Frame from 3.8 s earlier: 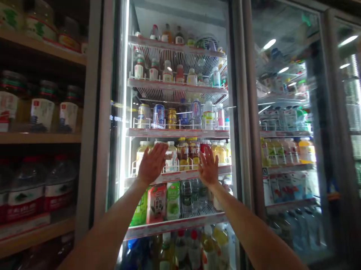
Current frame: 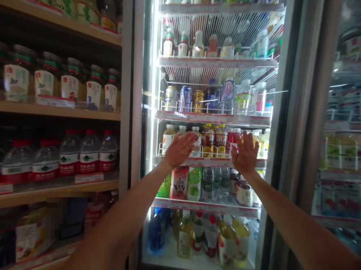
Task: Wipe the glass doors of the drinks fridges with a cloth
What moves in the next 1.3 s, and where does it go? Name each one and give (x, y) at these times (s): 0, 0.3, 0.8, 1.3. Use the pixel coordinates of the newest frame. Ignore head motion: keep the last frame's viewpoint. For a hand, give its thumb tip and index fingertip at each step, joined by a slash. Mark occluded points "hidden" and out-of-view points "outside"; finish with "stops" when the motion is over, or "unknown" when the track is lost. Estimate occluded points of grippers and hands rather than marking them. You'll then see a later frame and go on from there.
beige cleaning cloth: (188, 142) (198, 142) (187, 133) (175, 137)
left hand: (187, 145)/(192, 133) (195, 146)/(199, 134) (191, 138)/(187, 122) (176, 152)/(167, 134)
right hand: (233, 148)/(236, 135) (233, 148)/(235, 135) (196, 145)/(190, 132) (173, 144)/(170, 137)

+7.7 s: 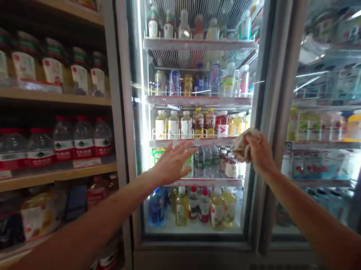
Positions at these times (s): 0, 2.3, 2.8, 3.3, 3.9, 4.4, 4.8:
beige cleaning cloth: hidden (230, 116) (231, 122) (234, 129) (250, 142) (233, 152) (224, 152)
left hand: (187, 161)/(193, 145) (177, 138)/(173, 126) (177, 138)/(173, 126) (178, 140)/(173, 127) (185, 153)/(180, 139) (185, 158)/(181, 144) (183, 162)/(181, 147)

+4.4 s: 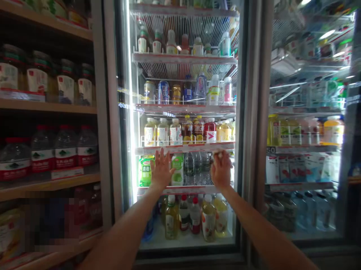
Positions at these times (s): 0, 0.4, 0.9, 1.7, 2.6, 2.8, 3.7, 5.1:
beige cleaning cloth: (220, 158) (212, 159) (202, 169) (200, 173) (167, 159) (151, 183) (137, 170) (162, 151)
left hand: (173, 166)/(169, 152) (172, 170)/(169, 155) (170, 176)/(169, 160) (165, 184)/(169, 168) (134, 198)/(139, 181) (139, 190)/(145, 177) (148, 174)/(147, 164) (161, 156)/(167, 145)
right hand: (217, 164)/(217, 154) (210, 167)/(208, 157) (205, 177)/(199, 167) (200, 182)/(195, 170) (166, 176)/(161, 162) (154, 191)/(146, 182) (194, 173)/(188, 164) unknown

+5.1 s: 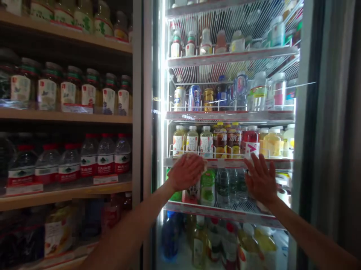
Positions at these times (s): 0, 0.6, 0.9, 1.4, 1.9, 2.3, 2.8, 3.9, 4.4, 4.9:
beige cleaning cloth: (196, 166) (170, 133) (173, 127) (192, 133) (197, 134) (211, 147) (189, 133) (195, 150) (177, 142) (186, 147)
left hand: (194, 171)/(201, 159) (187, 139)/(180, 127) (189, 136)/(186, 123) (200, 141)/(199, 126) (200, 143)/(204, 130) (212, 156)/(220, 143) (201, 142)/(201, 129) (200, 158)/(204, 145) (195, 151)/(193, 136) (196, 157)/(197, 142)

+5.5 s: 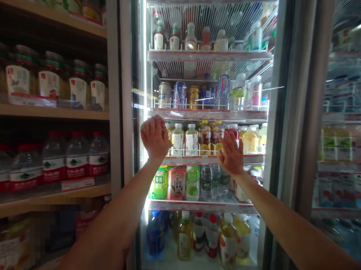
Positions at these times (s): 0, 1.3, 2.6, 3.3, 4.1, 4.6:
beige cleaning cloth: (153, 127) (192, 133) (153, 149) (184, 140) (236, 125) (218, 130)
left hand: (172, 135)/(167, 121) (196, 143)/(202, 132) (170, 160)/(166, 146) (182, 149)/(182, 135) (166, 154)/(160, 139) (166, 154)/(159, 139)
right hand: (220, 150)/(221, 136) (220, 150)/(220, 136) (220, 150)/(221, 136) (193, 162)/(191, 147) (230, 133)/(239, 119) (224, 138)/(223, 123)

